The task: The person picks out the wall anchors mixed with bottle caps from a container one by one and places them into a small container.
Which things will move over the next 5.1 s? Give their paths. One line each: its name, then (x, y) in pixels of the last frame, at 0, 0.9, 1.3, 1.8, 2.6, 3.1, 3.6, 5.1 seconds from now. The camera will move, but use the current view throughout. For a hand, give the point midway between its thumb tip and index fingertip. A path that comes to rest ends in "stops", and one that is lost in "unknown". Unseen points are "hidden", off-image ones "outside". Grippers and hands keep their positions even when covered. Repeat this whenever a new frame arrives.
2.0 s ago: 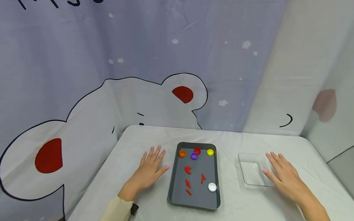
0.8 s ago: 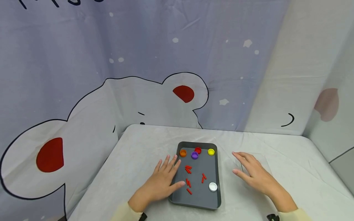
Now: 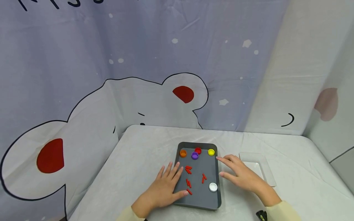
red wall anchor: (204, 176) (204, 176) (204, 176) (204, 176) (204, 176) (204, 176) (206, 175) (237, 163)
right hand: (216, 164) (207, 170) (204, 172) (202, 175) (201, 176) (202, 175) (203, 175) (234, 163)

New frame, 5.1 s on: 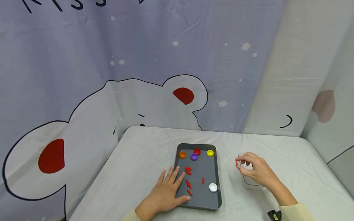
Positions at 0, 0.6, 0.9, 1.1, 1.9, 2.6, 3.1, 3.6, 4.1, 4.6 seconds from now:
red wall anchor: (237, 163) (250, 164) (252, 164) (247, 176) stops
right hand: (233, 163) (247, 165) (249, 164) (249, 163) (229, 165) (211, 170) (205, 174) (201, 178) stops

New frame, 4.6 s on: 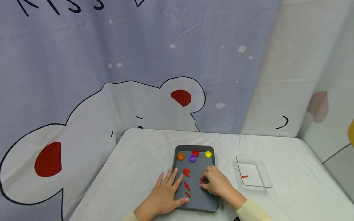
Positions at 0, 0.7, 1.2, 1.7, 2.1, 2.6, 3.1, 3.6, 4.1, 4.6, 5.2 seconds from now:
red wall anchor: (201, 182) (208, 173) (221, 170) (239, 166) (249, 165) (251, 165) (250, 173) stops
right hand: (199, 182) (205, 173) (219, 170) (236, 167) (246, 166) (248, 164) (245, 162) (227, 161) (207, 162) (192, 166) (185, 169)

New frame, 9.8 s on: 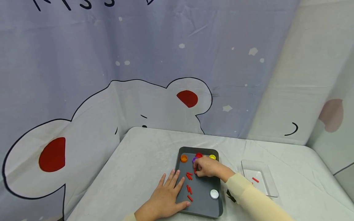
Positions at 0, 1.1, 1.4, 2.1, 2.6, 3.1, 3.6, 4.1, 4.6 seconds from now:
red wall anchor: (195, 170) (226, 165) (241, 167) (253, 168) (249, 177) stops
right hand: (194, 169) (226, 167) (240, 168) (252, 168) (242, 166) (220, 165) (202, 168) (192, 171) (188, 172)

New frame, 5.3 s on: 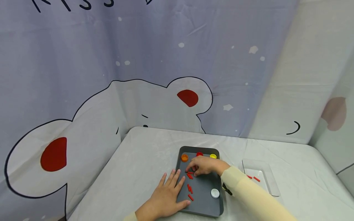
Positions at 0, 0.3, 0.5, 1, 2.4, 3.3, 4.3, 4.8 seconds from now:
red wall anchor: (190, 173) (190, 172) (191, 173) (191, 173) (193, 169) (228, 161) (263, 169) (262, 179)
right hand: (189, 173) (190, 172) (192, 173) (188, 172) (192, 169) (227, 162) (260, 169) (262, 167)

